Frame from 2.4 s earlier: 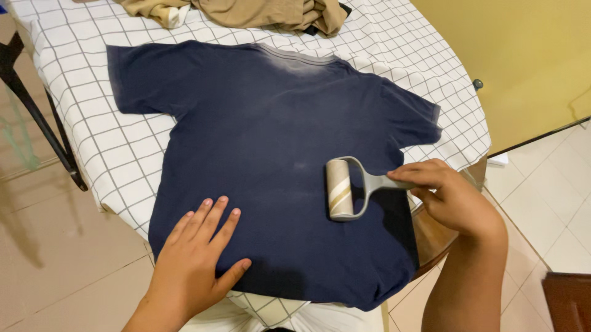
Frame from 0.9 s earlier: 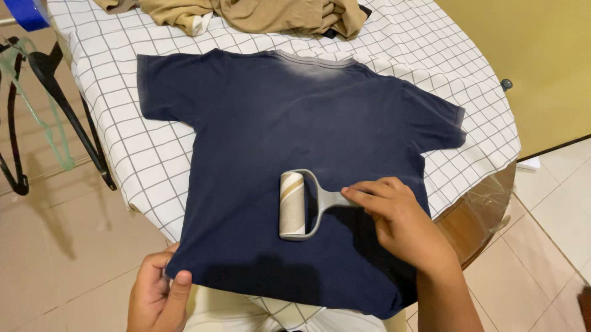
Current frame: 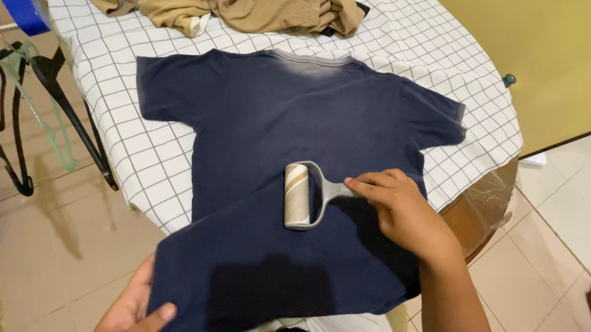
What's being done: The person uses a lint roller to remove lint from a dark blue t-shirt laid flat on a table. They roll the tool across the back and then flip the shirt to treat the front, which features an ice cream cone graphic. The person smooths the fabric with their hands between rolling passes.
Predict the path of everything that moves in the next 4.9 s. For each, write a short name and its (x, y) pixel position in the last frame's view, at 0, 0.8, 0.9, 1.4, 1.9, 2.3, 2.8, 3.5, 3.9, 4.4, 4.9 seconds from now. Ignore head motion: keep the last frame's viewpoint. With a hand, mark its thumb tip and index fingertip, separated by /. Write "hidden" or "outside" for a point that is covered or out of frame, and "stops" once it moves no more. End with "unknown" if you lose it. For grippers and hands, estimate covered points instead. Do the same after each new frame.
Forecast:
gray-handled lint roller: (318, 194) (332, 195) (335, 196) (344, 198) (330, 197) (349, 200) (275, 182) (274, 189) (314, 195) (265, 189) (306, 186)
left hand: (174, 304)/(171, 250) (260, 144)/(251, 108) (255, 140)/(249, 107) (236, 121)/(234, 90) (257, 219)/(228, 176) (248, 228)/(227, 180) (246, 232)/(204, 181) (245, 228)/(203, 179) (242, 228)/(201, 179) (228, 236)/(193, 180) (226, 240)/(189, 179)
right hand: (375, 203)/(346, 181) (379, 204)/(362, 184) (384, 206)/(364, 185) (394, 210)/(372, 189) (383, 213)/(362, 189) (398, 213)/(381, 190) (334, 185)/(299, 172) (334, 195)/(300, 178) (374, 208)/(338, 189) (323, 209)/(292, 187) (369, 196)/(333, 179)

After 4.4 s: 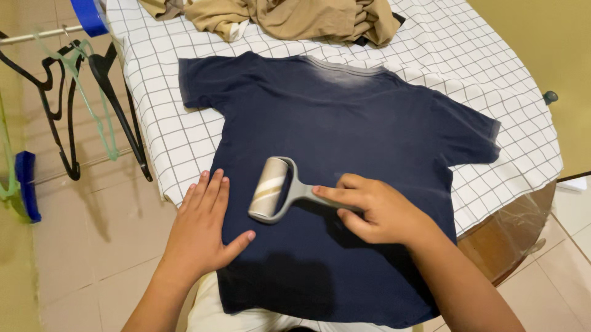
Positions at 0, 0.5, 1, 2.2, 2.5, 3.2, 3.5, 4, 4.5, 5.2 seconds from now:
gray-handled lint roller: (291, 191) (328, 191) (317, 203) (283, 187) (289, 185) (271, 187) (274, 195) (338, 199) (386, 207) (456, 226)
left hand: (252, 234)/(224, 179) (249, 238)/(220, 177) (249, 246)/(220, 178) (254, 244)/(219, 165) (253, 244)/(216, 167) (250, 247)/(219, 166) (247, 251)/(219, 167) (247, 248)/(222, 162) (274, 242)/(250, 169) (296, 242)/(286, 177)
right hand: (346, 214)/(317, 191) (393, 205)/(358, 185) (382, 214)/(344, 198) (351, 208)/(318, 186) (350, 201)/(315, 185) (331, 209)/(299, 186) (338, 211)/(303, 193) (399, 223)/(362, 202) (436, 230)/(405, 206) (508, 262)/(472, 228)

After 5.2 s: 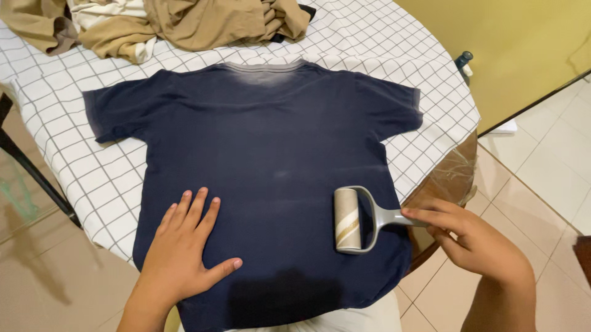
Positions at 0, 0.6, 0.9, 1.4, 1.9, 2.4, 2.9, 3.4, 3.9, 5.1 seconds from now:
gray-handled lint roller: (370, 219) (347, 211) (400, 200) (420, 171) (388, 163) (388, 163) (388, 163) (388, 163) (430, 189) (390, 233)
dark blue t-shirt: (268, 183) (268, 183) (268, 183) (268, 183) (268, 183) (267, 187) (272, 166) stops
left hand: (240, 261)/(217, 197) (242, 258)/(216, 199) (240, 260)/(218, 198) (232, 252)/(214, 197) (203, 117)/(192, 108) (187, 65)/(180, 64) (186, 32)/(178, 27) (217, 212)/(197, 172) (208, 229)/(183, 188) (226, 283)/(273, 254)
right hand: (439, 234)/(402, 210) (403, 233)/(373, 210) (455, 238)/(435, 206) (442, 225)/(444, 193) (397, 176)/(403, 153) (331, 83)/(336, 81) (337, 56)/(342, 54) (401, 191)/(430, 167) (437, 224)/(443, 213) (400, 295)/(415, 240)

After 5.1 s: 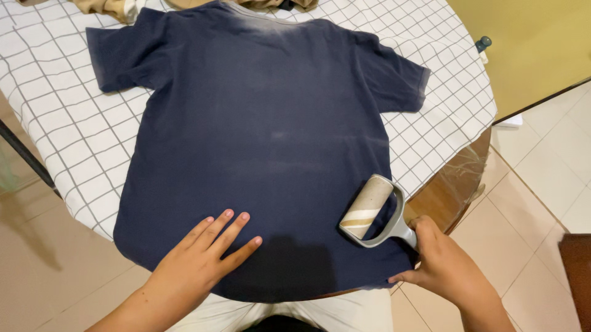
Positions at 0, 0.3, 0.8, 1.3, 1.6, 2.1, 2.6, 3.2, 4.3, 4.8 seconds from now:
gray-handled lint roller: (386, 220) (395, 225) (364, 184) (402, 241) (393, 184) (406, 251) (376, 198) (351, 193) (297, 204) (316, 202)
left hand: (213, 259)/(263, 233) (219, 270)/(254, 231) (326, 134)/(334, 113) (327, 134)/(334, 109) (326, 134)/(334, 109) (327, 134)/(335, 109) (327, 133)/(335, 107) (302, 130)/(301, 102) (274, 123)/(270, 90) (274, 123)/(271, 90)
right hand: (388, 282)/(409, 229) (405, 266)/(421, 240) (358, 214)/(370, 190) (401, 292)/(412, 262) (377, 223)/(385, 193) (405, 305)/(412, 270) (368, 249)/(377, 222) (360, 229)/(362, 203) (343, 210)/(323, 195) (374, 214)/(354, 194)

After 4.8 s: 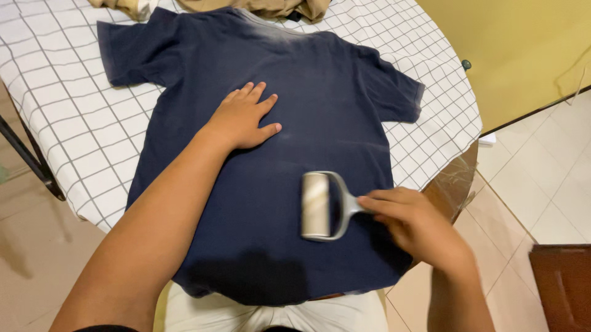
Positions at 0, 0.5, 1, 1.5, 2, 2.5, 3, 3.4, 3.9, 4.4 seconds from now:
gray-handled lint roller: (339, 205) (338, 203) (357, 222) (322, 218) (343, 228) (303, 229) (280, 228) (287, 230) (276, 223) (198, 220)
left hand: (278, 128)/(275, 96) (265, 138)/(260, 108) (229, 242)/(218, 196) (228, 246)/(212, 198) (217, 256)/(182, 195) (212, 269)/(171, 196) (205, 266)/(160, 200) (200, 270)/(157, 212) (230, 302)/(229, 273) (238, 316)/(241, 290)
right hand: (378, 219)/(360, 200) (379, 219)/(363, 198) (398, 240)/(381, 217) (366, 231)/(347, 214) (391, 240)/(369, 219) (349, 240)/(323, 221) (326, 241)/(305, 220) (328, 242)/(309, 225) (326, 233)/(295, 217) (262, 234)/(216, 213)

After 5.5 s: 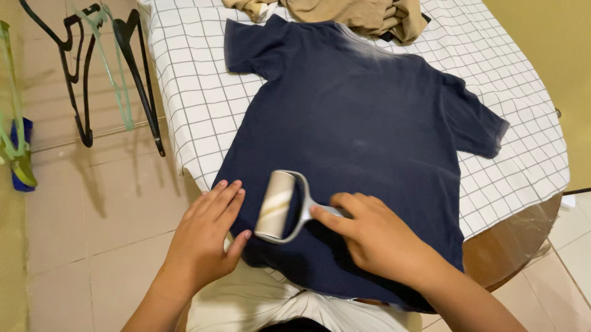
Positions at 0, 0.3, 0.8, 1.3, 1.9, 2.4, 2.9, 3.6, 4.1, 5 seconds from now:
gray-handled lint roller: (298, 208) (366, 229) (324, 221) (421, 243) (430, 241) (442, 226) (502, 262) (529, 255) (537, 212) (565, 226)
dark blue t-shirt: (347, 156) (347, 156) (347, 156) (347, 156) (347, 156) (347, 156) (347, 156) (347, 156) (348, 157) (396, 168)
left hand: (246, 231)/(242, 190) (246, 230)/(243, 190) (248, 230)/(246, 190) (252, 230)/(245, 191) (296, 250)/(289, 204) (293, 250)/(286, 204) (286, 251)/(280, 205) (262, 234)/(249, 202) (215, 210)/(199, 200) (329, 208)/(329, 208)
right hand: (346, 230)/(310, 208) (422, 258)/(380, 229) (372, 244)/(332, 224) (463, 274)/(430, 247) (463, 267)/(433, 242) (470, 259)/(443, 233) (531, 296)/(503, 267) (549, 299)/(532, 263) (520, 247)/(534, 228) (336, 236)/(327, 211)

